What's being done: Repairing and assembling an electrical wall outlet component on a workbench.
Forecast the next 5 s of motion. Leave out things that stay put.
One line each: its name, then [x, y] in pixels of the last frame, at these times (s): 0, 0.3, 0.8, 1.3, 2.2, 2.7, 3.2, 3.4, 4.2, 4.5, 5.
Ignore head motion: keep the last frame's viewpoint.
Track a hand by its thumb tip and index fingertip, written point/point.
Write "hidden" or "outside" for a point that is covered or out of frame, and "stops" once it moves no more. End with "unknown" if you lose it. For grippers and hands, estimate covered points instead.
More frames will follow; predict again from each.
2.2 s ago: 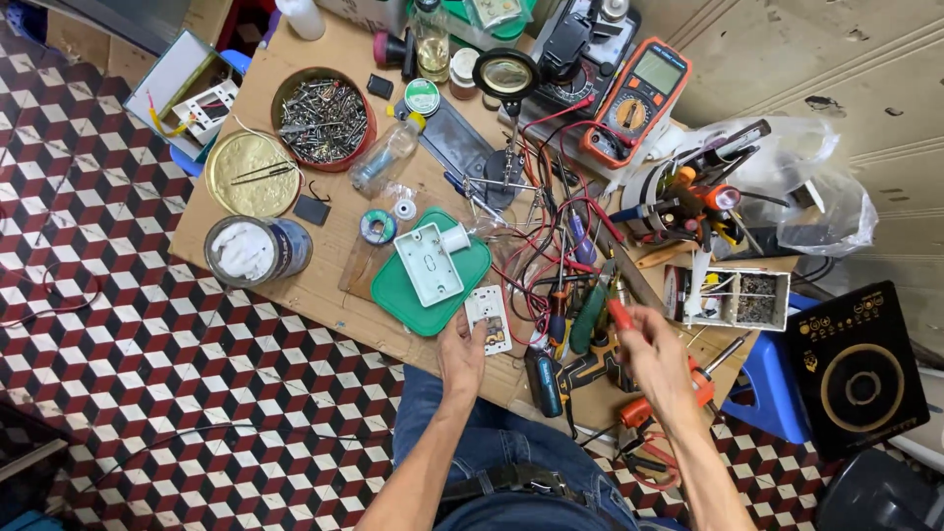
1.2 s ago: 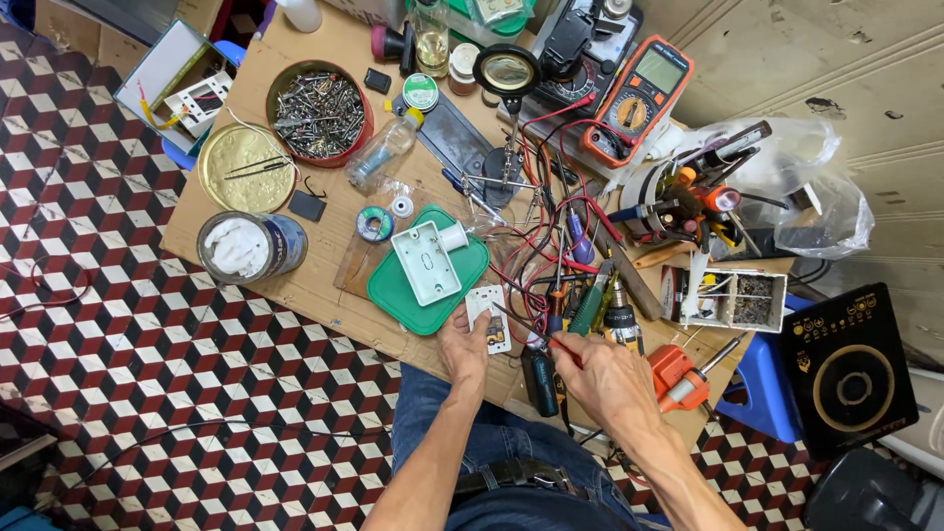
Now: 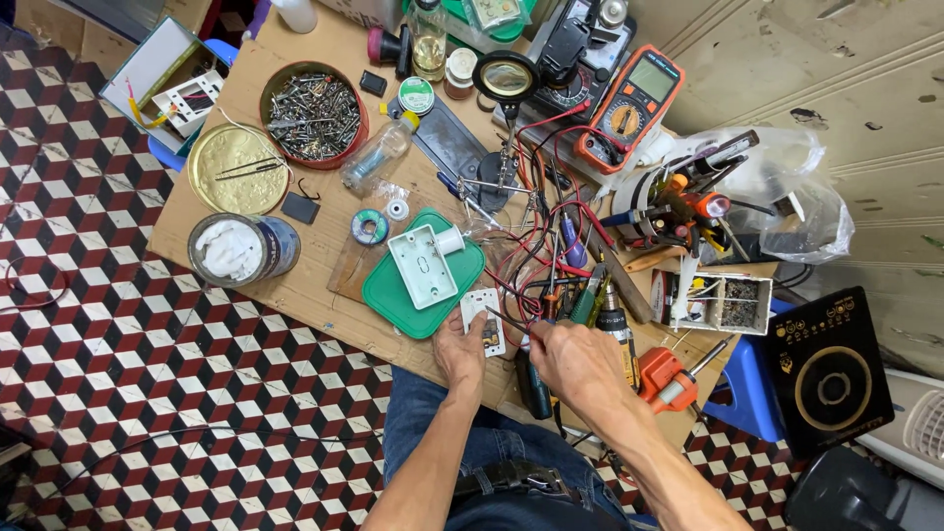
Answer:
red-handled screwdriver: [537, 338] [522, 327] [547, 337] [560, 349] [544, 335] [534, 335] [537, 322] [528, 324] [508, 322] [496, 321] [586, 346]
right hand: [536, 341]/[540, 337] [521, 334]/[529, 341] [547, 343]/[555, 344] [561, 354]/[560, 346] [545, 339]/[544, 336] [539, 341]/[540, 340] [545, 338]/[536, 318] [540, 340]/[529, 325] [523, 340]/[530, 345] [513, 345]/[512, 346] [576, 355]/[583, 327]

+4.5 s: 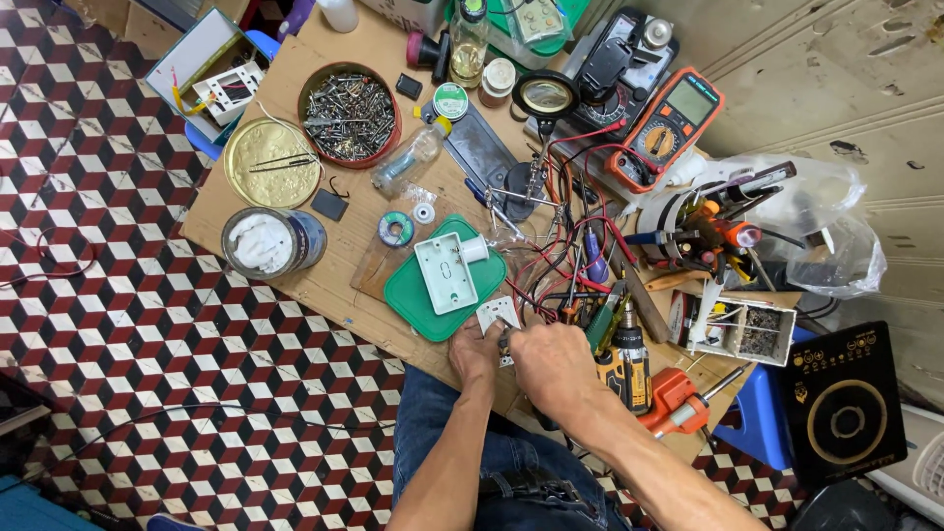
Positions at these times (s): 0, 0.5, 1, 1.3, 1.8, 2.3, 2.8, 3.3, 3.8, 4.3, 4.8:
white outlet faceplate with red switch: [500, 327] [496, 334] [543, 344] [589, 347] [650, 371] [631, 370] [614, 368] [595, 357] [589, 374] [578, 372] [573, 376]
red-handled screwdriver: [513, 332] [602, 362] hidden hidden hidden hidden hidden hidden hidden hidden hidden
left hand: [500, 323]/[490, 317] [504, 322]/[482, 317] [528, 339]/[528, 312] [572, 351]/[563, 309] [598, 392]/[629, 363] [590, 378]/[610, 338] [607, 364]/[601, 329] [563, 347]/[579, 324] [570, 351]/[585, 341] [548, 341]/[571, 329] [544, 344]/[568, 334]
right hand: [530, 357]/[528, 357] [592, 372]/[600, 344] [600, 353]/[582, 322] [597, 393]/[604, 338] [662, 418]/[688, 404] [625, 423]/[702, 370] [610, 420]/[682, 368] [600, 407]/[650, 354] [611, 360]/[594, 340] [596, 362]/[581, 349] [596, 369]/[581, 349]

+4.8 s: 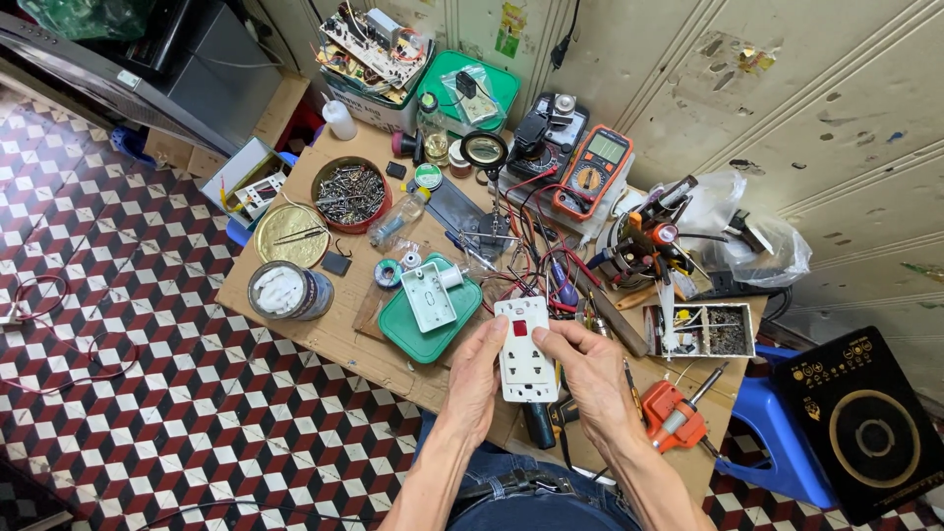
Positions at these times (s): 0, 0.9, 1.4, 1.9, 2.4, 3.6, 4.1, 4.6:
white outlet faceplate with red switch: [525, 350] [522, 353] [509, 340] [505, 339] [505, 342] [490, 367] stops
red-handled screwdriver: hidden hidden [581, 341] [581, 341] [581, 341] [576, 399] [546, 389] [520, 386]
left hand: [496, 323]/[519, 319] [499, 329]/[516, 328] [506, 352]/[518, 326] [505, 348]/[506, 307] [497, 346]/[511, 326] [493, 377]/[486, 359] [493, 377]/[480, 360] [491, 378]/[463, 361]
right hand: [539, 337]/[530, 328] [539, 341]/[529, 331] [522, 362]/[514, 345] [532, 353]/[530, 334] [540, 352]/[534, 334] [576, 409]/[564, 374] [541, 395]/[540, 382] [518, 388]/[520, 382]

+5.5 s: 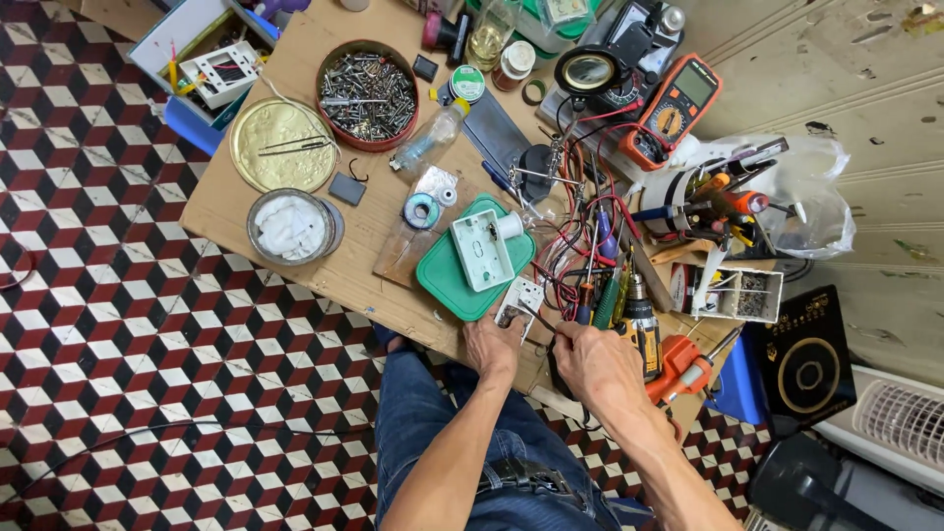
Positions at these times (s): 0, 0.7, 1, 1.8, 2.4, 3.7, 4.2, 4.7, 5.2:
white outlet faceplate with red switch: [518, 310] [518, 307] [519, 308] [518, 309] [518, 309] [523, 308] [521, 310] [525, 313] [621, 317]
red-handled screwdriver: [561, 335] [556, 331] [550, 328] [548, 325] [556, 343] [583, 324] [582, 322] [650, 332] hidden
left hand: [525, 321]/[496, 303] [525, 320]/[498, 302] [527, 321]/[502, 308] [542, 316]/[549, 323] [529, 326]/[550, 343] [531, 311]/[522, 308] [529, 310]/[520, 311] [533, 310]/[521, 306] [612, 311]/[622, 276]
right hand: [562, 336]/[560, 334] [556, 337]/[557, 330] [555, 333]/[556, 334] [552, 338]/[554, 328] [559, 352]/[563, 348] [586, 329]/[590, 331] [585, 330]/[592, 331] [650, 332]/[644, 312] [676, 328]/[643, 301]

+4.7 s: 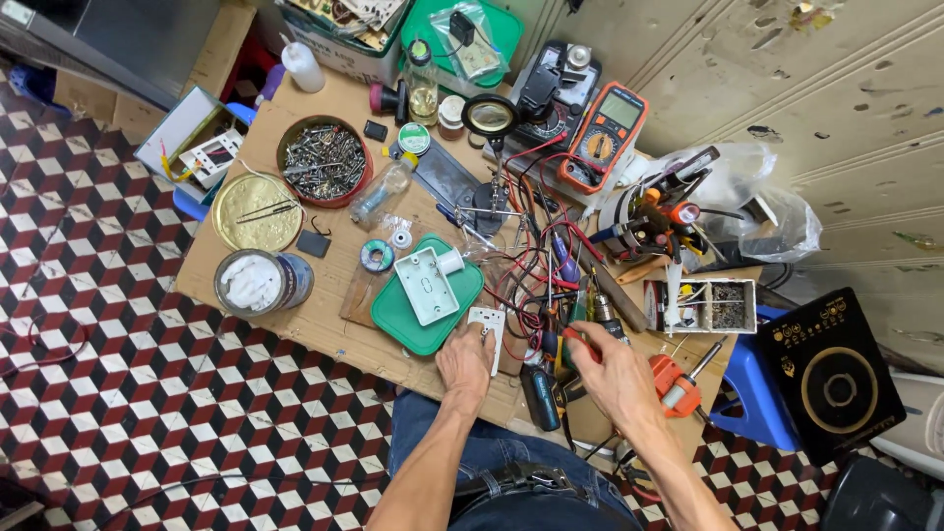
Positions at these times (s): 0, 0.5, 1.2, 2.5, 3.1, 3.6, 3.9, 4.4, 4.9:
white outlet faceplate with red switch: [484, 338] [523, 328] [531, 304] [531, 284] [548, 301] [552, 302] [547, 311] [444, 348] [409, 286]
red-handled screwdriver: [580, 342] hidden hidden hidden hidden hidden hidden [573, 316] [573, 316]
left hand: [490, 334]/[480, 331] [496, 321]/[513, 288] [526, 283]/[531, 272] [518, 271]/[530, 255] [519, 285]/[532, 285] [512, 295]/[533, 288] [509, 303]/[529, 300] [415, 330]/[425, 323] [374, 261]/[380, 249]
right hand: [574, 342]/[577, 324] [578, 334]/[557, 311] [555, 330]/[558, 304] [558, 305]/[550, 288] [591, 300]/[583, 283] [608, 318]/[587, 299] [596, 327]/[582, 308] [463, 369]/[487, 332] [393, 327]/[437, 281]

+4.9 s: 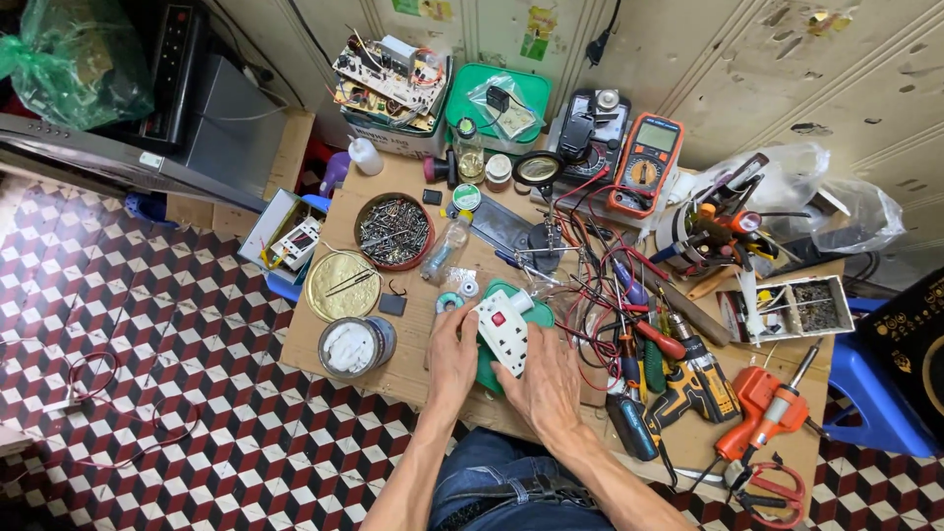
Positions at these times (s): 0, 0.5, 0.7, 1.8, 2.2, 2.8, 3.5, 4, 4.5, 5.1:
white outlet faceplate with red switch: [504, 332] [503, 327] [502, 328] [515, 332] [513, 332] [506, 325] [511, 330] [513, 331] [520, 326] [524, 332]
white plastic outlet back box: [509, 327] [509, 327] [509, 327] [515, 329] [514, 330] [508, 323] [513, 325] [514, 325] [523, 322] [529, 329]
green-lidded plastic container: [504, 339] [504, 339] [504, 339] [504, 339] [504, 339] [504, 336] [503, 336] [503, 336] [506, 336] [533, 338]
left hand: [470, 314]/[472, 303] [473, 310]/[475, 300] [472, 311]/[473, 301] [518, 366]/[501, 291] [521, 371]/[489, 294] [466, 321]/[459, 309] [484, 313]/[482, 315] [487, 316]/[484, 317] [472, 325]/[467, 327] [498, 367]/[497, 372]
right hand: [497, 372]/[530, 323] [492, 364]/[526, 321] [491, 365]/[530, 317] [585, 408]/[610, 380] [572, 391]/[587, 364] [516, 371]/[545, 325] [517, 366]/[543, 323] [521, 368]/[543, 325] [519, 362]/[552, 328] [515, 364]/[552, 344]

